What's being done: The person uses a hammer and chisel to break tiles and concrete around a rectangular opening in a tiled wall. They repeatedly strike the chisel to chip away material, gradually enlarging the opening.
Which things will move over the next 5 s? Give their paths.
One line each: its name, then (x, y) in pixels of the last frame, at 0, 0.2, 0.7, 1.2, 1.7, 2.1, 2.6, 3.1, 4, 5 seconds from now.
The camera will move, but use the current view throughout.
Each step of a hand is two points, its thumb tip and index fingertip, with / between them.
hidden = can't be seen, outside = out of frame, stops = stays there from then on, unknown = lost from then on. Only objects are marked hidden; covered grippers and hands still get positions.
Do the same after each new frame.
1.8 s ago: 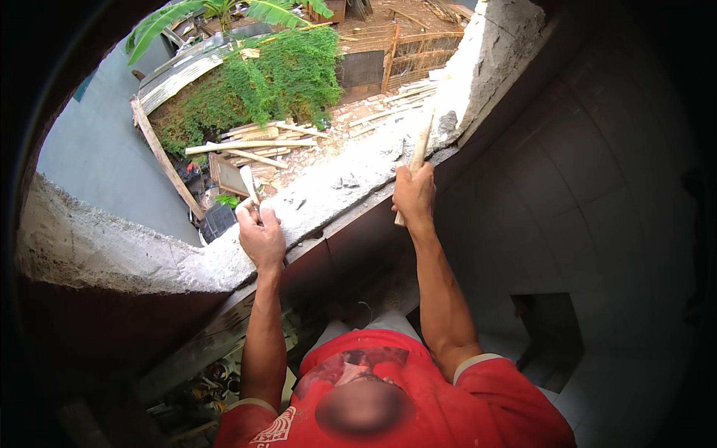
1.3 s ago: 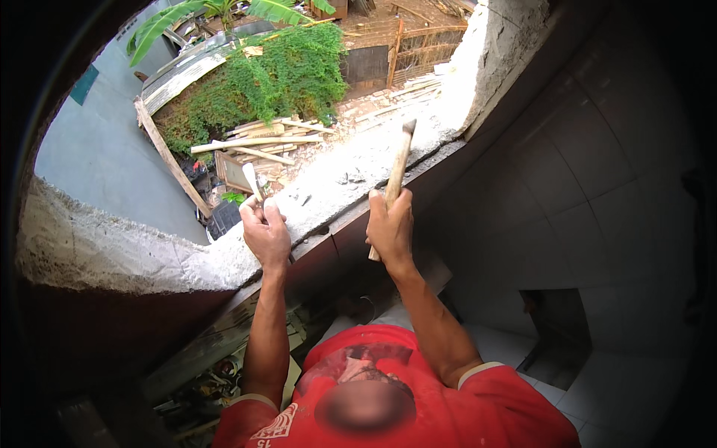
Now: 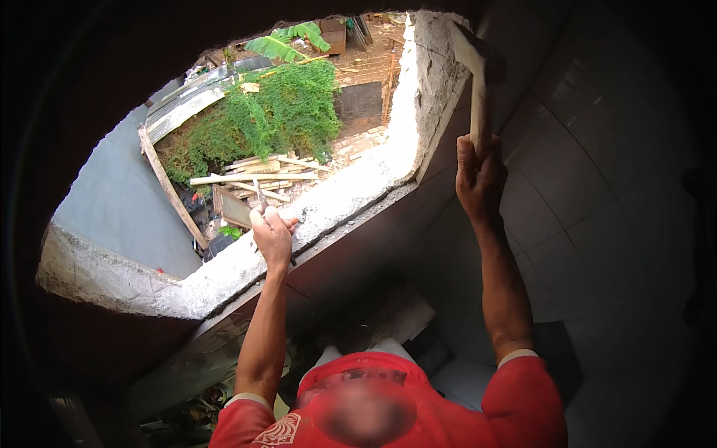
wooden-handled hatchet: (479, 101) (441, 122) (449, 115) (443, 109) (443, 101) (434, 110) (419, 120) (409, 110) (452, 95) (448, 140)
right hand: (461, 144)/(467, 145) (439, 145)/(450, 152) (443, 144)/(449, 146) (440, 145)/(445, 147) (433, 137)/(446, 137) (426, 141)/(441, 137) (420, 135)/(436, 136) (413, 133)/(429, 132) (445, 135)/(459, 135) (446, 158)/(458, 164)

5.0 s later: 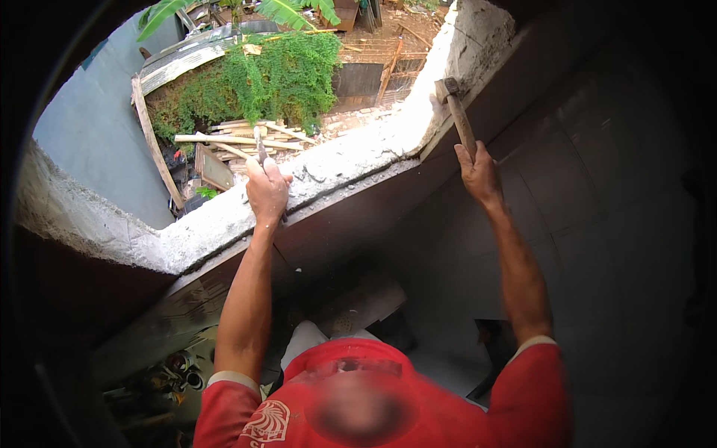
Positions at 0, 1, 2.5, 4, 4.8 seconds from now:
wooden-handled hatchet: (462, 123) (451, 122) (495, 124) (449, 128) (439, 133)
right hand: (458, 140)/(467, 149) (452, 142)/(462, 145) (477, 152)/(486, 152) (444, 148)/(455, 154) (438, 149)/(448, 153)

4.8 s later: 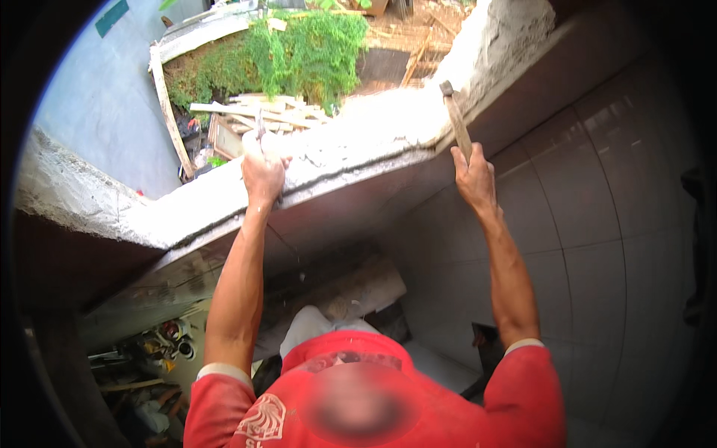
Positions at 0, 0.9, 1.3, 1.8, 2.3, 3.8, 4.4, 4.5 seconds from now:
wooden-handled hatchet: (459, 125) (449, 123) (506, 112) (546, 125) (473, 103) (482, 127) (452, 144) (454, 140)
right hand: (456, 143)/(466, 149) (443, 137)/(454, 143) (478, 134)/(489, 130) (505, 137)/(502, 134) (462, 136)/(469, 136) (461, 156)/(468, 163) (450, 166)/(459, 169) (453, 166)/(461, 169)

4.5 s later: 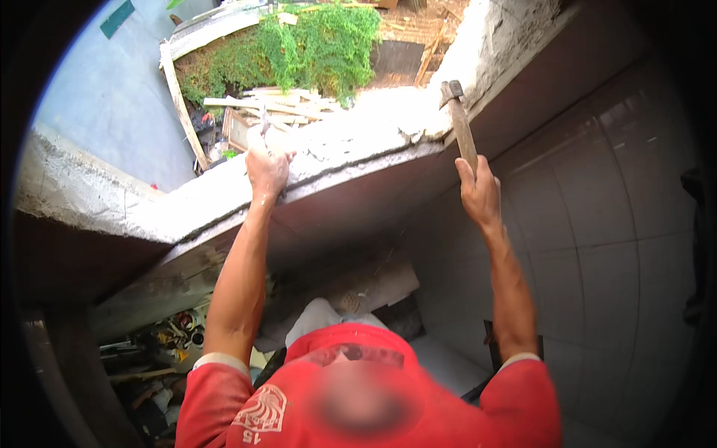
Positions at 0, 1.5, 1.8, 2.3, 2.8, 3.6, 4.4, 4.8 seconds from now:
wooden-handled hatchet: (463, 130) (436, 169) (368, 141) (383, 125) (348, 157) (319, 150) (411, 225) (421, 239)
steel chisel: (266, 128) (264, 127) (265, 126) (267, 124) (311, 152) (252, 109) (305, 174) (375, 194)
left hand: (272, 130)/(270, 129) (271, 139)/(269, 128) (273, 128)/(272, 128) (275, 128)/(279, 127) (311, 133)/(324, 140) (229, 113)/(234, 112) (319, 146)/(317, 152) (389, 173)/(377, 186)
right hand: (461, 157)/(471, 160) (420, 193)/(431, 188) (352, 166)/(367, 160) (365, 144)/(379, 144) (335, 173)/(344, 171) (296, 185)/(307, 181) (389, 239)/(392, 239) (399, 250)/(406, 245)

